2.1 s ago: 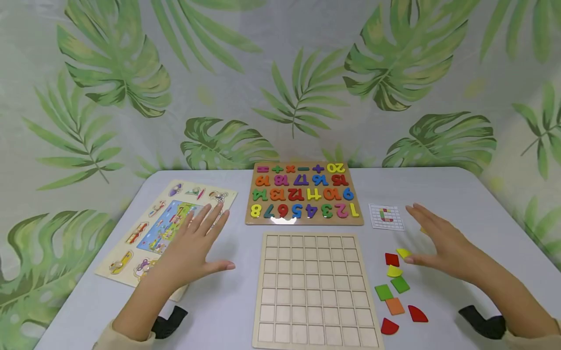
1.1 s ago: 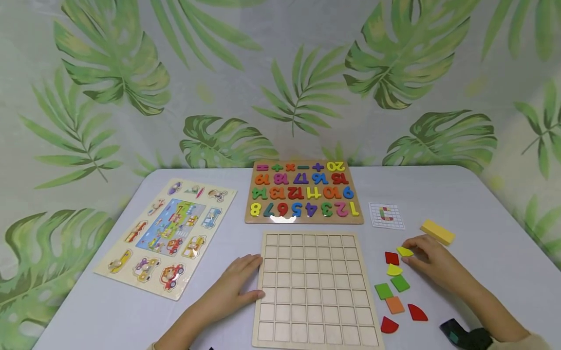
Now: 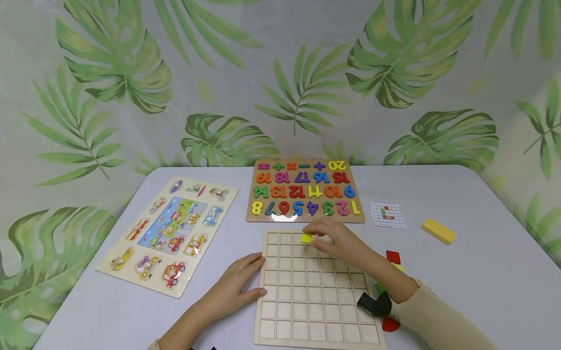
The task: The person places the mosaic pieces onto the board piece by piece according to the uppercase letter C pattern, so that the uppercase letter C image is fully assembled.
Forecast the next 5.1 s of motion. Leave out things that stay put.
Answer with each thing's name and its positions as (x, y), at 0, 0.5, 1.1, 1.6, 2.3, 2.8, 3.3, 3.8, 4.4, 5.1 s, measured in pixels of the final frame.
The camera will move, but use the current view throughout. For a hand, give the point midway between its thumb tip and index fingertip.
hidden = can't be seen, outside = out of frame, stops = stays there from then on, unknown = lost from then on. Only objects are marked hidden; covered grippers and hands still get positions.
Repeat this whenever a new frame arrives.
yellow quarter-circle tile: (307, 238) (302, 251) stops
red square tile: (394, 257) (394, 257) (394, 257) (394, 257) (394, 257) (392, 254) (389, 247) (342, 233) (312, 250) (312, 251)
right hand: (310, 237) (303, 249) (301, 251) (310, 236) (382, 246) (393, 253) (389, 248) (344, 234) (314, 249) (316, 247)

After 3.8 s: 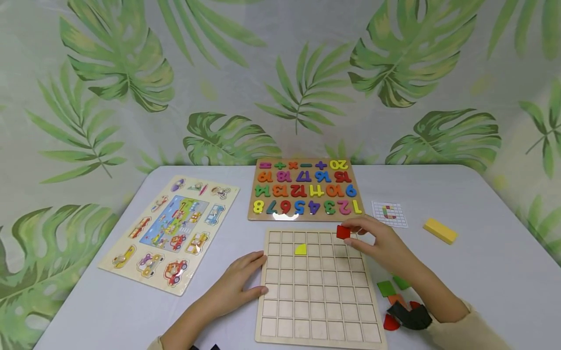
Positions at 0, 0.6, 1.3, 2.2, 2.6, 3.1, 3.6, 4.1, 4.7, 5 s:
red square tile: (344, 232) (314, 248) stops
yellow quarter-circle tile: (398, 267) (398, 267) (398, 267) (395, 268) (391, 264) (391, 257) (350, 241) (329, 249) stops
right hand: (346, 233) (316, 248) (318, 246) (390, 260) (387, 264) (386, 258) (351, 242) (328, 248) (328, 249) (333, 244)

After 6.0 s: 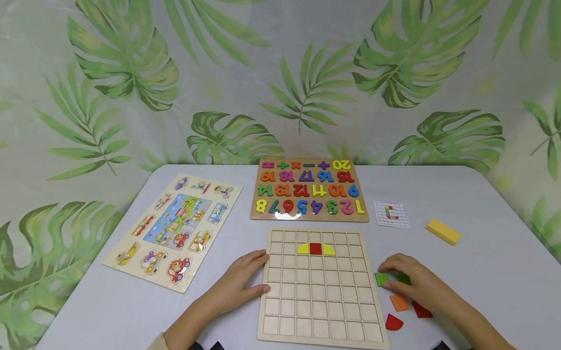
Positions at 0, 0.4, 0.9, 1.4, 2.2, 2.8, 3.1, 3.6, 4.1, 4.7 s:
green square tile: (382, 279) (382, 276) (348, 255) (309, 259) (303, 261) stops
green square tile: (404, 279) (404, 279) (404, 279) (404, 279) (404, 279) (404, 279) (404, 279) (404, 279) (407, 283) (375, 267)
right hand: (381, 278) (382, 276) (352, 256) (311, 258) (308, 259) (313, 255) (340, 251) (394, 269) (405, 283) (375, 268)

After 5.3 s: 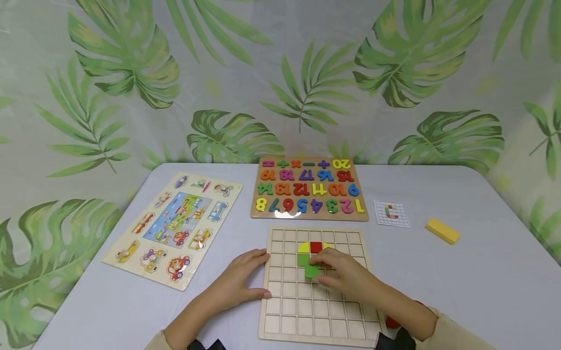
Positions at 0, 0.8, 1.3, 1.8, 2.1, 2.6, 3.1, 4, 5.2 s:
red quarter-circle tile: (392, 323) (392, 323) (392, 323) (392, 323) (393, 321) (393, 316) (390, 314) (317, 291) (305, 288)
right hand: (313, 271) (307, 274) (319, 267) (377, 285) (389, 316) (390, 314) (393, 315) (320, 291) (310, 286)

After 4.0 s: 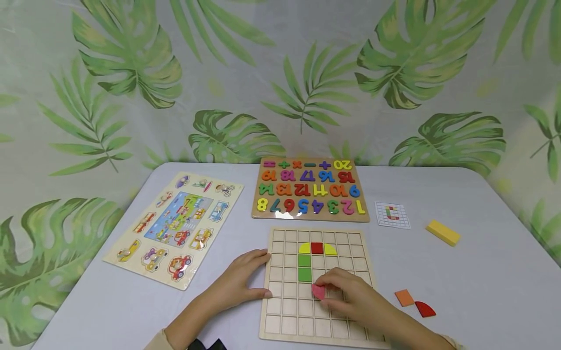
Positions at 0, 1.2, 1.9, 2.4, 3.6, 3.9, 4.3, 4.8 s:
red quarter-circle tile: (318, 292) (305, 289) stops
orange square tile: (404, 297) (404, 297) (404, 297) (399, 297) (337, 286) (324, 290) stops
right hand: (321, 291) (310, 287) (386, 286) (396, 296) (336, 285) (324, 289) (324, 290) (329, 286)

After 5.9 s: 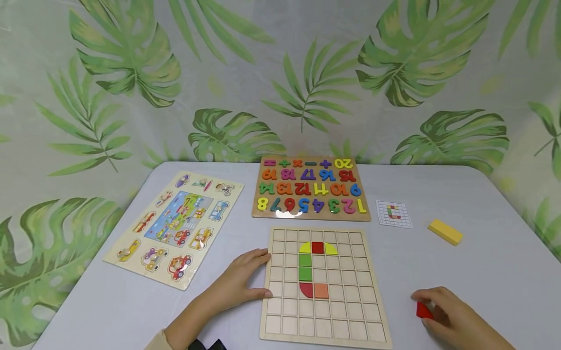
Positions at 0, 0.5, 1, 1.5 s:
red quarter-circle tile: (423, 311) (407, 306) (397, 304) hidden
right hand: (417, 308) (406, 303) (394, 302) unknown

